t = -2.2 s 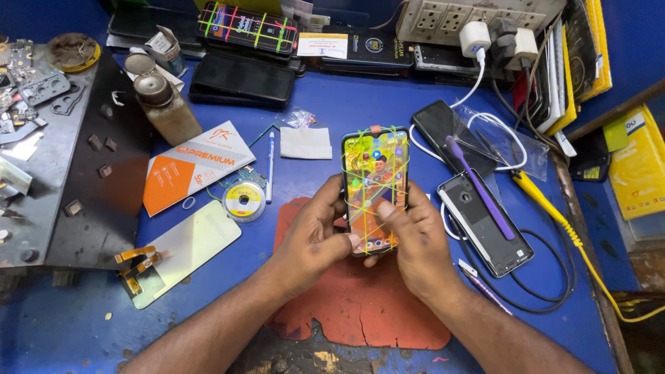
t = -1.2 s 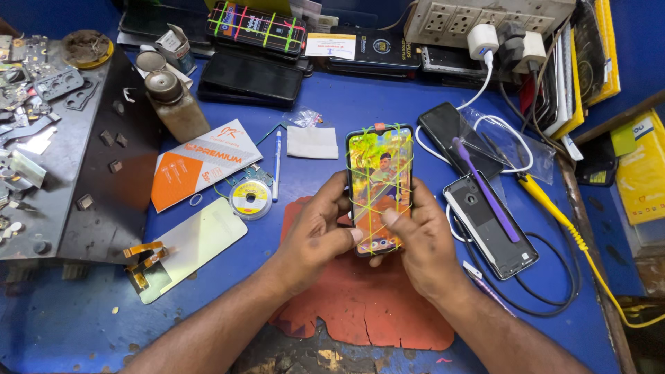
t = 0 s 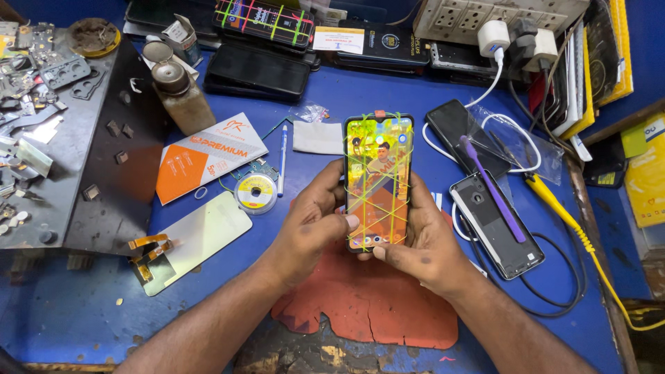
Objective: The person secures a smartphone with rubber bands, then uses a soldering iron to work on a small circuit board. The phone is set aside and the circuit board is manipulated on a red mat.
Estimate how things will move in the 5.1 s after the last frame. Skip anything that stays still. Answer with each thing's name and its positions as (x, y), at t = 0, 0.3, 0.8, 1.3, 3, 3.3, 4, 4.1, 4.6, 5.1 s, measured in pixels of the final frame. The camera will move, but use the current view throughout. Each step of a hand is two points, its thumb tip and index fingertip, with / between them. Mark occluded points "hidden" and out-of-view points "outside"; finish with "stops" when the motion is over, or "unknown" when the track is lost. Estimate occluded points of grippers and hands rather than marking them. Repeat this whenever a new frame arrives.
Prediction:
smartphone wrapped in rubber bands: (377, 184) (378, 185) (376, 184) (367, 173) hidden hidden hidden hidden hidden hidden
blue and white glue tube: hidden hidden (433, 203) (433, 203) (394, 188) (416, 175) (425, 217) (423, 219) (415, 225) (414, 225)
small white glue cap: hidden hidden hidden hidden (360, 204) (360, 204) (360, 202) (367, 212) (373, 216) (373, 216)
left hand: (351, 220)/(369, 164) (351, 221)/(371, 165) (351, 222)/(369, 166) (376, 212)/(343, 144) unknown
right hand: (376, 248)/(387, 163) (382, 228)/(386, 168) (373, 239)/(384, 170) (380, 249)/(378, 169) (389, 203)/(388, 163) (410, 193)/(412, 156) (419, 233)/(416, 196) (419, 236)/(415, 196) (414, 243)/(407, 205) (412, 244)/(403, 205)

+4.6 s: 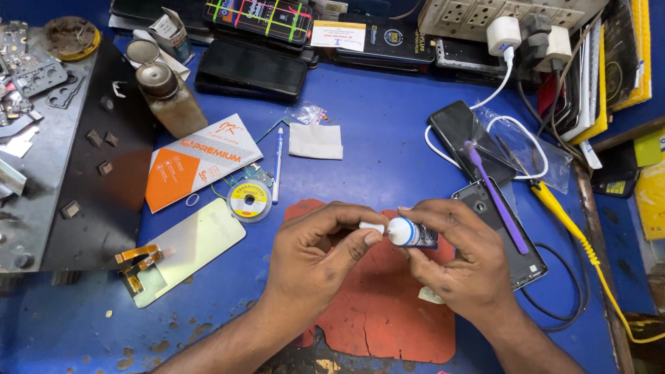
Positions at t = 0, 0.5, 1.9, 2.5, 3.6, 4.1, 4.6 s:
blue and white glue tube: (415, 234) (413, 234) (364, 119) stops
yellow soldering iron: (548, 199) (548, 199) (548, 199) (560, 195) outside (559, 299) (559, 324)
small blue circuit board: (255, 172) (255, 172) (255, 172) (254, 173) (289, 130) (417, 284) (342, 286)
left hand: (372, 234)/(379, 222) (372, 233)/(378, 220) (252, 127)/(241, 114) (256, 140)/(236, 127) (267, 134)/(265, 129) (409, 279)/(419, 250) (481, 324)/(502, 289)
right hand: (413, 252)/(407, 214) (411, 253)/(403, 214) (557, 171)/(558, 158) (578, 222)/(588, 206) (627, 302)/(634, 291) (596, 352)/(599, 337) (516, 368)/(541, 312)

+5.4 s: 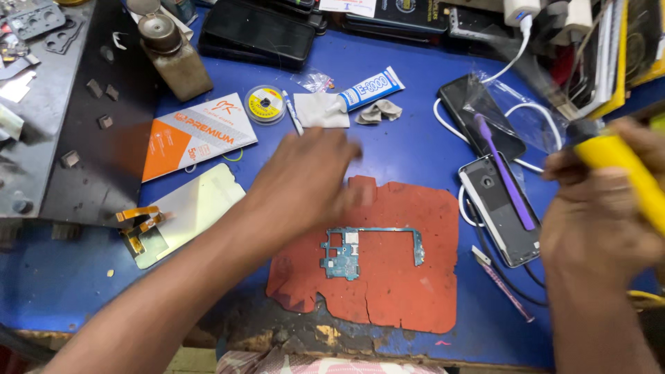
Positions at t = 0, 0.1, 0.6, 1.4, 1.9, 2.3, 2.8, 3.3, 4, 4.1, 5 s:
yellow soldering iron: (608, 158) (566, 181) (544, 216) (511, 252) (493, 257) stops
small blue circuit board: (345, 256) (347, 252) (383, 215) stops
left hand: (359, 194)/(355, 156) (342, 265)/(343, 210) (375, 247)/(374, 195) (341, 242)/(394, 202) (352, 235)/(403, 192) (350, 232)/(400, 191) (348, 233)/(400, 192) (343, 234)/(400, 192) stops
right hand: (575, 174)/(598, 150) (547, 181)/(570, 163) (537, 210)/(526, 211) (498, 246)/(497, 235) (473, 250)/(476, 238) stops

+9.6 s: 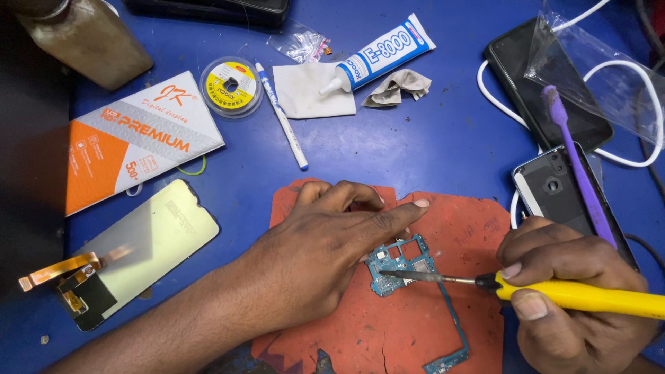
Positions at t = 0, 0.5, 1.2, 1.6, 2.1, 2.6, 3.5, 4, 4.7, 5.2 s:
yellow soldering iron: (544, 291) (543, 291) (543, 290) (542, 290) (542, 288) (541, 288) (541, 287) (541, 288) (629, 290) (609, 287)
small blue circuit board: (399, 266) (398, 266) (398, 266) (398, 266) (398, 266) (398, 266) (398, 266) (398, 266) (386, 260) (383, 246)
left hand: (348, 253)/(421, 205) (348, 252)/(422, 204) (349, 251)/(421, 205) (347, 254)/(420, 203) (348, 253)/(421, 202) (345, 256)/(421, 204) (347, 255)/(420, 205) (347, 256)/(420, 205) (345, 277)/(397, 230) (365, 281)/(362, 227)
right hand: (523, 286)/(529, 272) (523, 285)/(526, 270) (523, 284)/(526, 269) (523, 284)/(527, 269) (521, 283)/(524, 267) (520, 283)/(523, 267) (520, 281)/(523, 265) (521, 281)/(524, 265) (566, 274)/(617, 271) (588, 284)/(591, 267)

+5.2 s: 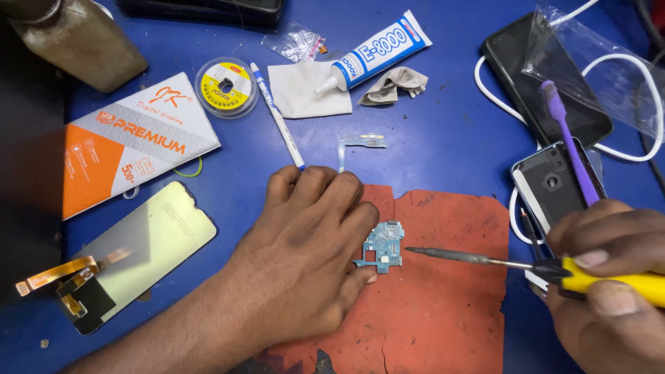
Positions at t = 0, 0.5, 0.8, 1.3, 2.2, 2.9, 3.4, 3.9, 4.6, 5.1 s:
yellow soldering iron: (610, 284) (567, 275) (565, 276) stops
left hand: (365, 281)/(361, 226) (378, 295)/(356, 235) (374, 289)/(358, 230) stops
right hand: (589, 281)/(592, 263) (543, 266)/(553, 246) (542, 269)/(551, 248) stops

